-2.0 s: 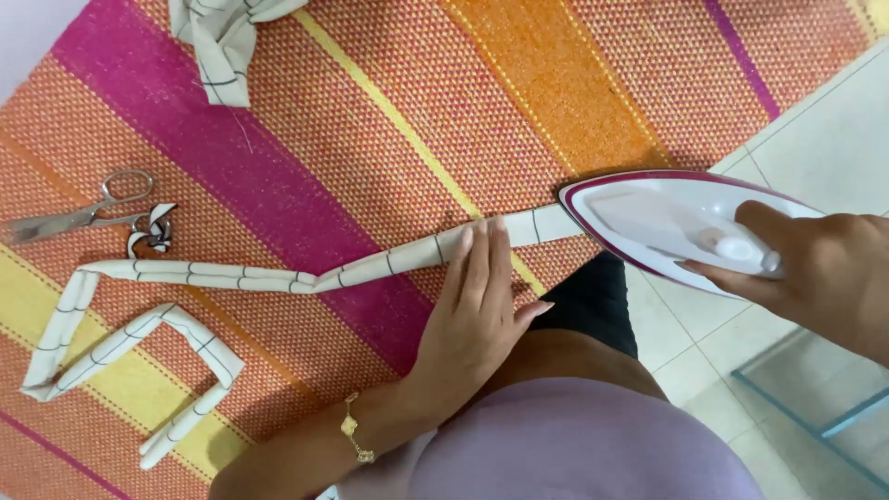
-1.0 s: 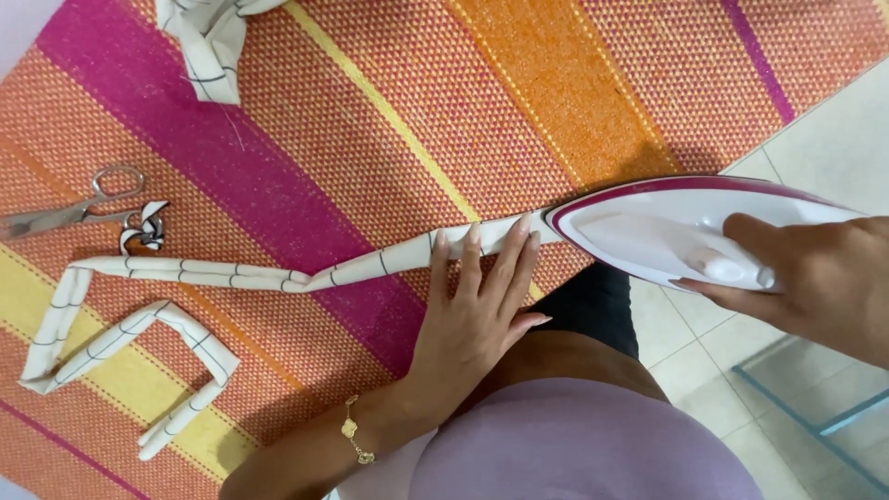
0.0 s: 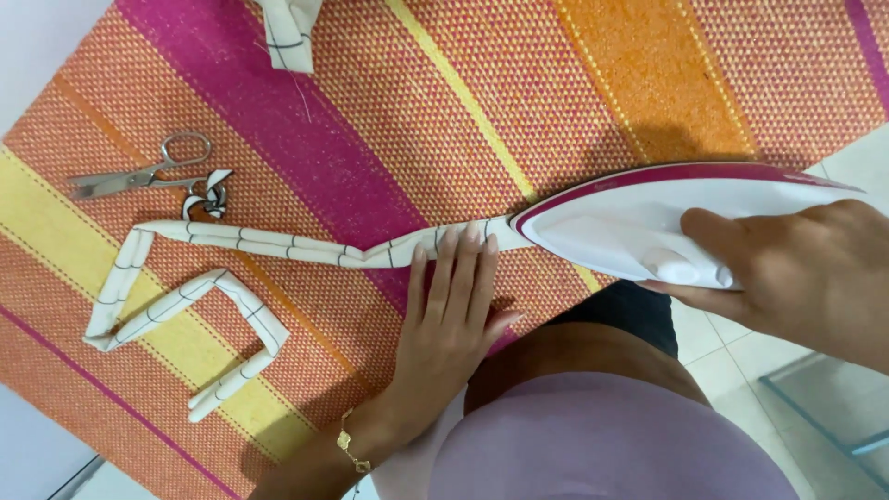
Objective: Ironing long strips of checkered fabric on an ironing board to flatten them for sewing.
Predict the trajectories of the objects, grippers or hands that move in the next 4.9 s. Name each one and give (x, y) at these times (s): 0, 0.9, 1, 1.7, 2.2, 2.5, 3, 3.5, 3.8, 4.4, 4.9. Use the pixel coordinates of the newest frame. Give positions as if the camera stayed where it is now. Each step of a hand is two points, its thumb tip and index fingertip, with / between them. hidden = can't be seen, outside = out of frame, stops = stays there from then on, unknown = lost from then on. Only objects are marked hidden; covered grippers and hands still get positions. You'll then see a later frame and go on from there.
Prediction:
white and magenta clothes iron: (667, 225) (636, 228) (626, 227) (579, 221) (579, 233) (552, 231) (576, 235) (564, 245) (515, 239) (546, 243) (524, 248)
long white checkered fabric strip: (365, 258) (364, 257) (364, 258) (364, 255) (359, 251) (356, 250) (346, 247) stops
left hand: (524, 305)/(492, 242) (512, 305)/(468, 242) (509, 307)/(463, 244) (477, 301)/(434, 252) (478, 307)/(422, 246) (475, 306)/(420, 248) (472, 316)/(402, 250) (470, 321)/(396, 257) (467, 317)/(383, 258) stops
right hand: (661, 282)/(721, 246) (635, 285)/(688, 245) (626, 284)/(688, 250) (571, 283)/(620, 230) (589, 292)/(630, 242) (553, 298)/(617, 246) (576, 296)/(643, 253) (572, 302)/(635, 255) (512, 293)/(576, 247) (534, 270)/(612, 227) (516, 282)/(575, 234)

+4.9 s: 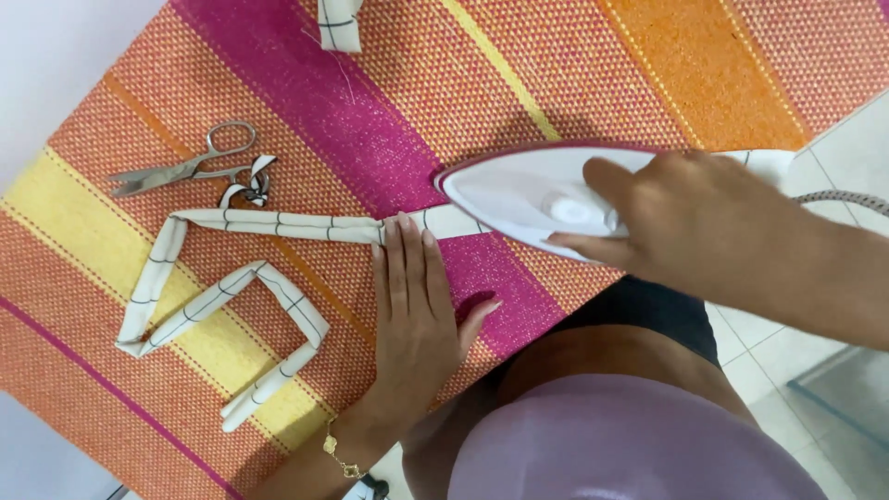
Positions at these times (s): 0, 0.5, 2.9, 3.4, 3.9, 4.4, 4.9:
white and magenta clothes iron: (576, 199) (588, 175) outside stops
long white checkered fabric strip: (382, 231) (382, 231) (665, 281) (579, 182) (504, 95) (584, 186) (565, 180)
left hand: (506, 295)/(429, 236) (505, 296)/(428, 236) (522, 333)/(501, 324) unknown
right hand: (562, 246)/(617, 195) (567, 220)/(641, 167) unknown

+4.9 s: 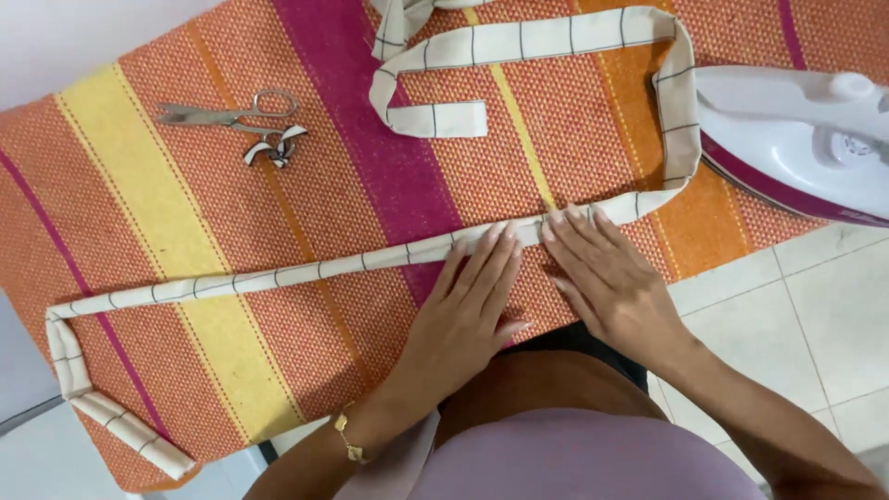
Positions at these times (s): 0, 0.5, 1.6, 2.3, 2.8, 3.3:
white and magenta clothes iron: (806, 139) (806, 139) (806, 139) (875, 222) (652, 251) (593, 244)
long white checkered fabric strip: (535, 228) (526, 220) (537, 213) (538, 218) (516, 223) (462, 232)
left hand: (534, 316)/(519, 243) (525, 308)/(513, 229) (550, 309)/(529, 219) (545, 308)/(526, 220) (531, 307)/(509, 225) (497, 319)/(454, 241)
right hand: (553, 277)/(544, 235) (533, 283)/(542, 221) (559, 272)/(562, 210) outside/(880, 187) (664, 295)/(723, 263) (610, 299)/(652, 238)

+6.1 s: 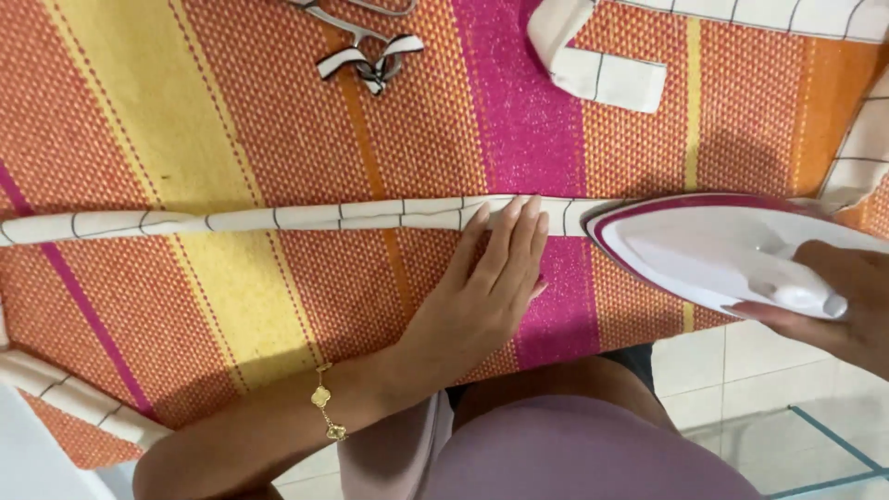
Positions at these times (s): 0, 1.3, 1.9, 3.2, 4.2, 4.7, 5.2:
white and magenta clothes iron: (743, 257) (670, 236) (664, 242) (649, 248) (631, 244) (614, 237) (646, 219)
long white checkered fabric strip: (567, 217) (518, 210) (509, 216) (486, 203) (472, 197) (452, 194) (526, 208)
left hand: (545, 272)/(546, 219) (510, 279)/(499, 220) (491, 289)/(483, 235) (499, 278)/(473, 192) (467, 241)/(460, 182) (455, 230)/(441, 190) (442, 229)/(440, 193)
right hand: (755, 309)/(788, 274) (674, 300)/(739, 241) (659, 302)/(736, 271) (614, 313)/(708, 287) (603, 301)/(702, 291) (583, 302)/(672, 261) (634, 280)/(718, 259)

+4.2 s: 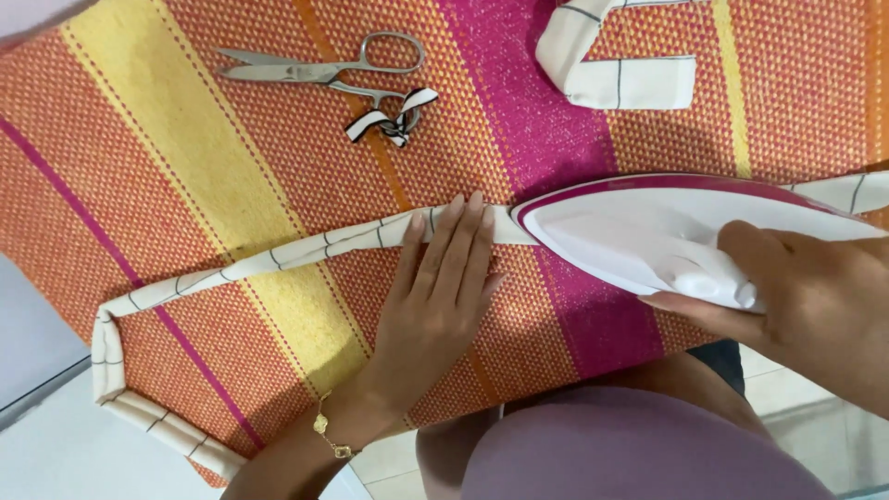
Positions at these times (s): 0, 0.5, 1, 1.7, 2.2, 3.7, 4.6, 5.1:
white and magenta clothes iron: (681, 243) (661, 241) (697, 216) (751, 250) (657, 251) (573, 222) (589, 215) (633, 246)
long white checkered fabric strip: (504, 225) (485, 227) (559, 229) (582, 233) (478, 230) (448, 232) (474, 231) (452, 227)
left hand: (507, 266)/(490, 216) (493, 259)/(473, 226) (481, 260)/(472, 229) (485, 261)/(472, 228) (458, 262)/(461, 232) (406, 270)/(411, 255) stops
right hand: (657, 305)/(768, 286) (634, 310)/(727, 259) (690, 280)/(786, 247) (751, 289)/(844, 261) (733, 284)/(671, 279) (563, 284)/(644, 226) (582, 287)/(663, 231) (612, 311)/(695, 255)

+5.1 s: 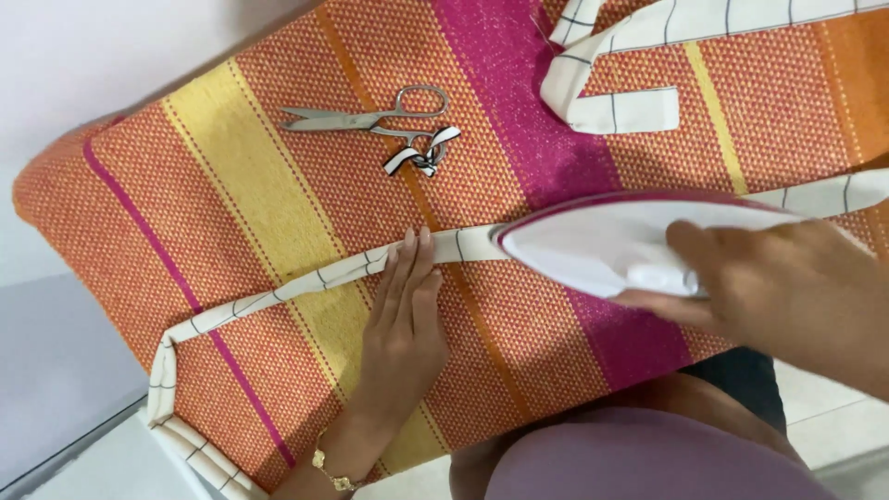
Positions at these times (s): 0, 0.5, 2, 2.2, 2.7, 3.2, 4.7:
white and magenta clothes iron: (646, 247) (697, 273) (718, 319) stops
long white checkered fabric strip: (479, 243) (530, 239) (725, 221) (750, 216) (841, 138) outside (885, 120)
left hand: (433, 284)/(440, 267) (428, 287)/(441, 266) (640, 245)/(605, 255) (596, 242)/(575, 269) (269, 209)/(282, 220) (679, 163)/(662, 191) (164, 465)/(205, 478)
right hand: (635, 315)/(706, 256) (688, 329)/(762, 273) (792, 239)/(739, 160) outside outside outside outside

